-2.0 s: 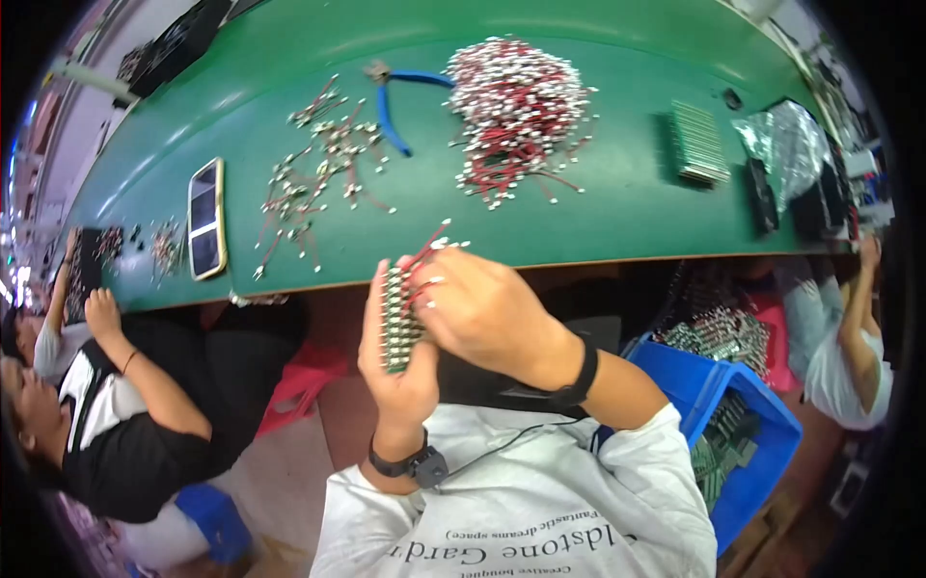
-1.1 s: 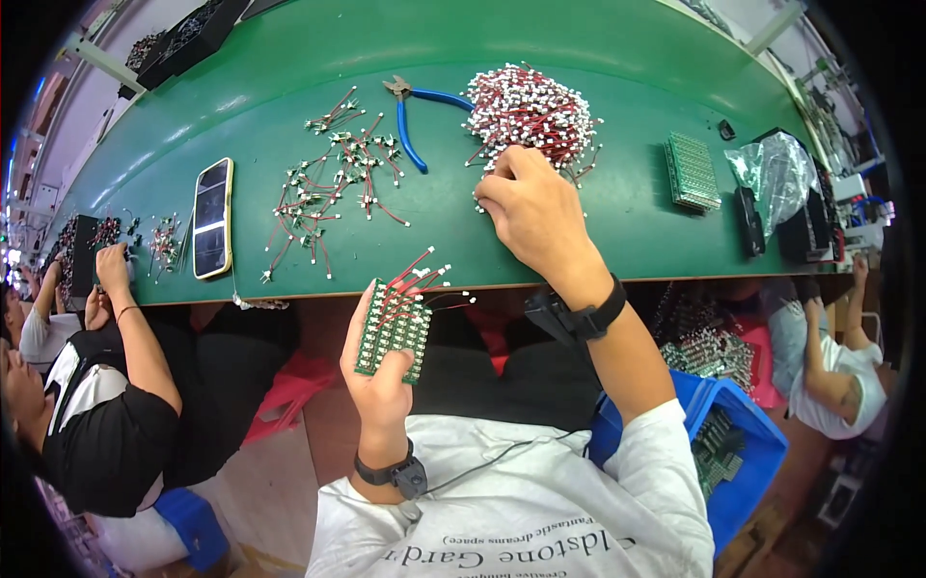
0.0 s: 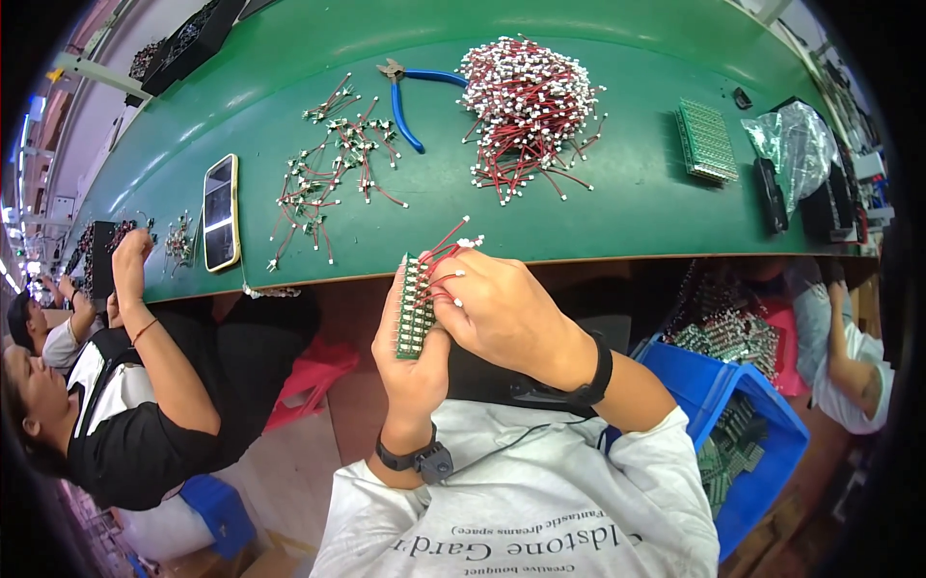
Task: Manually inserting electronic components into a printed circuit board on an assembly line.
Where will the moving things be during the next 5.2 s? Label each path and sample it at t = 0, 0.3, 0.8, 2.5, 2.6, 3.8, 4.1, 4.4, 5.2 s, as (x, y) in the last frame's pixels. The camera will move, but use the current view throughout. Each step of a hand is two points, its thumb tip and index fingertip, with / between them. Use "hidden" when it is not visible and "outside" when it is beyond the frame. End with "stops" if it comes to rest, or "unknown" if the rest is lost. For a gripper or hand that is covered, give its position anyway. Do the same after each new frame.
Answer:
green circuit board panel: (414, 309) (414, 313) (412, 318) (413, 307) (413, 306) (406, 316) (403, 317) (397, 316) (396, 304)
red wire with white connectors: hidden hidden hidden hidden hidden hidden hidden (474, 197) (439, 298)
left hand: (440, 321)/(413, 265) (431, 329)/(409, 271) (427, 337)/(405, 274) (445, 320)/(426, 271) (444, 319)/(423, 269) (423, 335)/(404, 274) (420, 342)/(402, 278) (413, 340)/(395, 278) (426, 322)/(396, 259)
right hand: (442, 299)/(441, 285) (444, 310)/(442, 299) (444, 290)/(440, 279) (437, 302)/(445, 292) (438, 303)/(445, 292) (501, 214)/(490, 204) (495, 205)/(487, 196) (490, 200)/(489, 193) (453, 280)/(451, 272)

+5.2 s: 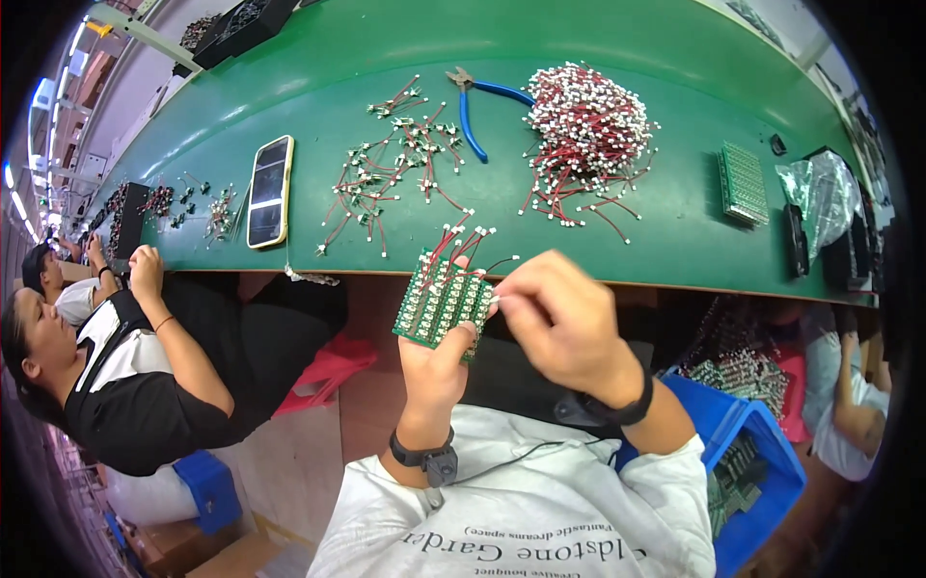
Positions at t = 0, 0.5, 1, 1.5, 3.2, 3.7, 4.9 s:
green circuit board panel: (443, 303) (449, 306) (453, 315) (417, 304) (453, 308) (453, 318) (455, 300)
red wire with white connectors: hidden hidden hidden (521, 208) (480, 293) (480, 300) hidden
left hand: (470, 324)/(448, 260) (482, 322)/(474, 294) (474, 336)/(454, 281) (443, 323)/(421, 265) (474, 328)/(466, 282) (470, 338)/(460, 286) (472, 324)/(459, 274)
right hand: (509, 285)/(510, 278) (488, 291)/(490, 281) (489, 306)/(488, 291) (531, 215)/(528, 204) (482, 308)/(482, 297) (490, 315)/(484, 298) (563, 133)/(549, 106)

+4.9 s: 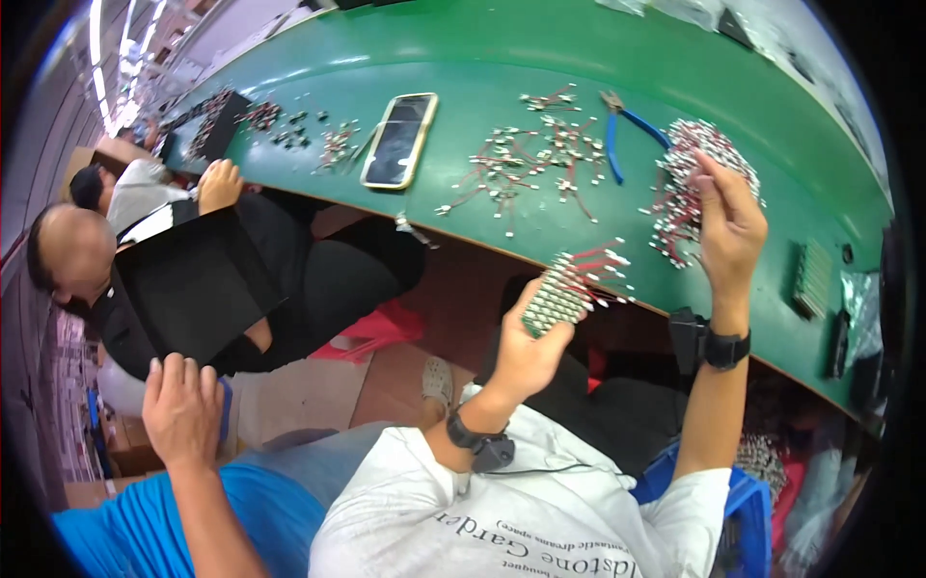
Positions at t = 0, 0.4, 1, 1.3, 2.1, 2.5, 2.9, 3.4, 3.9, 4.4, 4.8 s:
green circuit board panel: (556, 298) (543, 285) (558, 293) (561, 296) (559, 298) (559, 300) (535, 290) (535, 283) (564, 296) (566, 303) (564, 307)
red wire with white connectors: (697, 165) (595, 306) (602, 295) (604, 292) (594, 293) (596, 296) hidden hidden hidden hidden hidden
red wire with white connectors: hidden hidden hidden hidden hidden hidden hidden (712, 250) (608, 303) stops
left hand: (564, 324)/(566, 274) (560, 311)/(557, 262) (576, 319)/(580, 292) (579, 321)/(583, 297) (576, 323)/(577, 288) (573, 325)/(576, 287) (550, 319)/(547, 266) (553, 313)/(547, 261) (581, 328)/(579, 286) (580, 330)/(585, 296) (578, 334)/(575, 285)
right hand: (696, 182)/(693, 155) (603, 309)/(608, 297) (599, 304)/(600, 296) (599, 304)/(603, 296) (592, 311)/(594, 296) (599, 310)/(600, 300) (666, 275)/(674, 267) (718, 250)/(722, 243) (603, 313)/(611, 305) (596, 313)/(604, 306) (592, 326)/(603, 309)

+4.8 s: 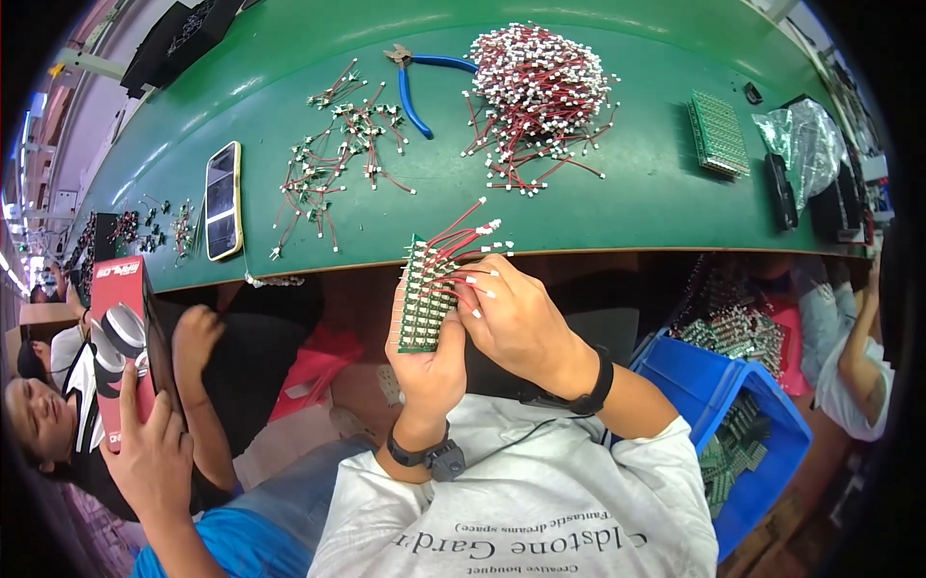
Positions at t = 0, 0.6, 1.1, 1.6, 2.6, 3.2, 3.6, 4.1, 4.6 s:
green circuit board panel: (425, 295) (430, 294) (415, 291) (415, 291) (421, 306) (391, 298) (385, 290) (398, 277) (416, 286)
red wire with white connectors: hidden hidden hidden hidden hidden (486, 179) (473, 91) (465, 263) (447, 275)
left hand: (454, 315)/(427, 268) (447, 324)/(425, 263) (447, 321)/(422, 276) (448, 319)/(423, 279) (444, 330)/(416, 270) (415, 329)/(393, 276) (409, 321)/(383, 261) (427, 308)/(399, 253) (447, 313)/(433, 272)
right hand: (465, 300)/(463, 281) (470, 296)/(468, 287) (476, 292)/(479, 284) (477, 282)/(478, 275) (483, 291)/(482, 282) (498, 186)/(500, 179) (480, 93)/(474, 86) (474, 254)/(476, 250) (450, 289)/(450, 276)

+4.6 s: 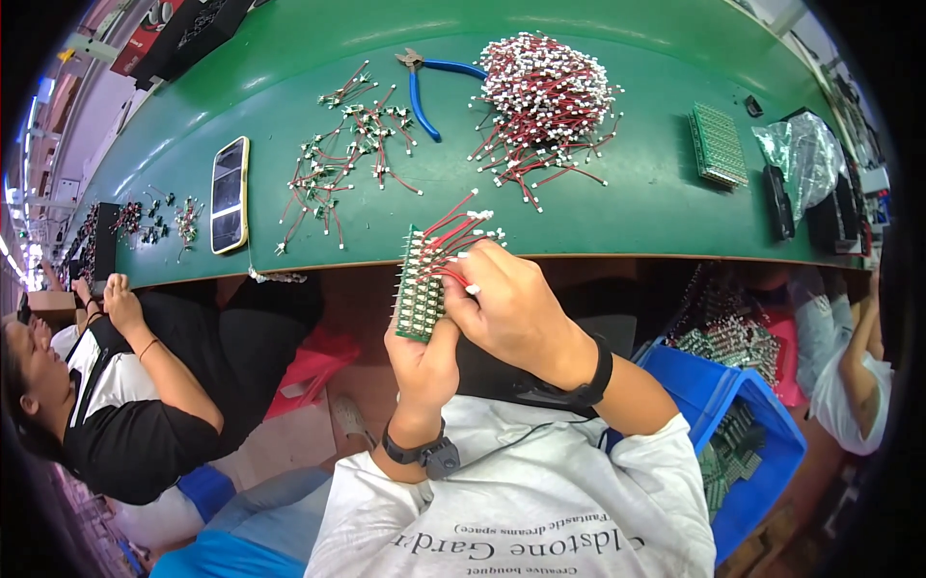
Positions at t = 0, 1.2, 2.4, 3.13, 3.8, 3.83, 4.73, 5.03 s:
green circuit board panel: (420, 285) (395, 294) (426, 292) (428, 295) (428, 296) (429, 296) (399, 289) (406, 284)
red wire with white connectors: hidden (603, 193) (468, 278) (463, 279) (463, 281) (465, 281) hidden hidden
red wire with white connectors: hidden (561, 193) (561, 193) (561, 193) (561, 193) (561, 193) (541, 189) (487, 296)
left hand: (449, 312)/(437, 271) (417, 322)/(397, 273) (455, 328)/(437, 277) (455, 322)/(432, 271) (455, 325)/(435, 273) (455, 326)/(436, 274) (425, 324)/(394, 263) (431, 321)/(406, 257)
right hand: (453, 289)/(454, 276) (622, 193)/(624, 188) (473, 294)/(473, 282) (473, 302)/(466, 287) (469, 301)/(463, 287) (469, 301)/(463, 287) (551, 184)/(553, 174) (495, 299)/(495, 289)

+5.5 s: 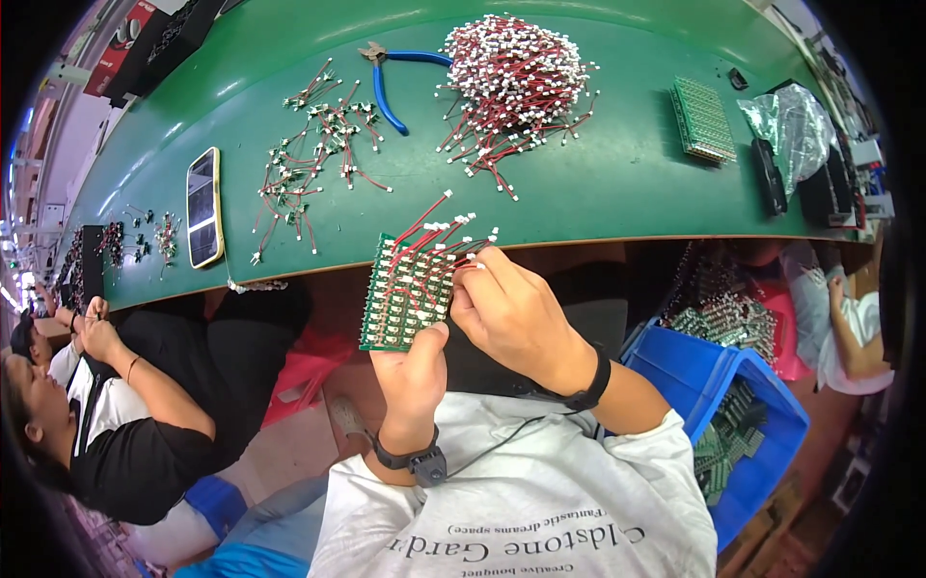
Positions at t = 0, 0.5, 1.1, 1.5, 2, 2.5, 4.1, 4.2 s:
green circuit board panel: (407, 293) (411, 300) (381, 298) (374, 297) (389, 288) (404, 292) (379, 288) (379, 287)
red wire with white connectors: hidden hidden hidden (492, 160) (483, 251) (432, 295) hidden hidden
left hand: (435, 330)/(405, 270) (439, 329)/(405, 267) (409, 330)/(375, 273) (403, 333)/(367, 267) (417, 323)/(389, 258) (439, 311)/(417, 263) (403, 324)/(392, 270) (404, 324)/(395, 273)
right hand: (467, 294)/(468, 285) (470, 298)/(468, 280) (496, 164)/(501, 154) (503, 160)/(503, 154) (493, 256)/(488, 251) (433, 303)/(440, 296) (489, 166)/(484, 157) (491, 164)/(487, 156)

